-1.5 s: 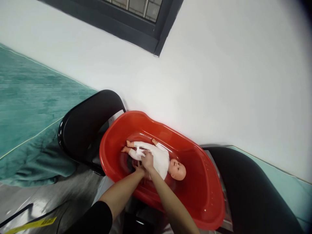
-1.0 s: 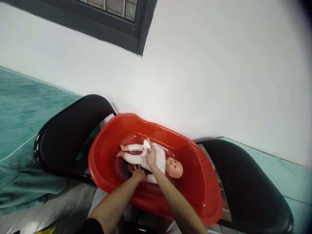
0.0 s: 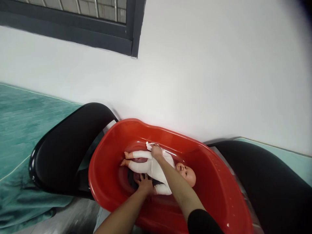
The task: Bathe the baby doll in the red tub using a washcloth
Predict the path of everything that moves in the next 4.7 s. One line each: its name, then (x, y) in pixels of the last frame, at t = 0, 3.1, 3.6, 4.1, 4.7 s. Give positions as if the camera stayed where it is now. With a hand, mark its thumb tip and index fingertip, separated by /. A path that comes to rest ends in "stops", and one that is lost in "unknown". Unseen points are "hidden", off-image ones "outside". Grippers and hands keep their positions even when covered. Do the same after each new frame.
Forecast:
white washcloth: (150, 146) (170, 203) (177, 207) (178, 202) (179, 201)
right hand: (152, 149)/(150, 146) (173, 207)/(170, 190) (180, 210)/(175, 197) (182, 206)/(179, 194) (185, 203)/(180, 193)

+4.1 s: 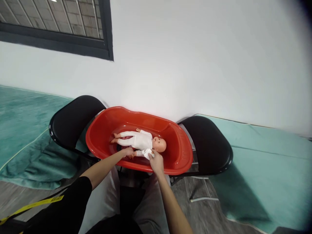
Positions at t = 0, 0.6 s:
left hand: (136, 153)/(136, 151) (136, 160)/(141, 145)

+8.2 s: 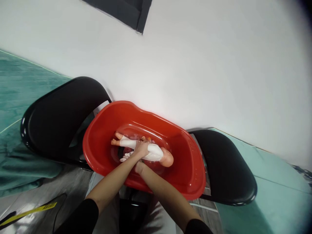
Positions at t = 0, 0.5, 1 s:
white washcloth: hidden (122, 157) (166, 175)

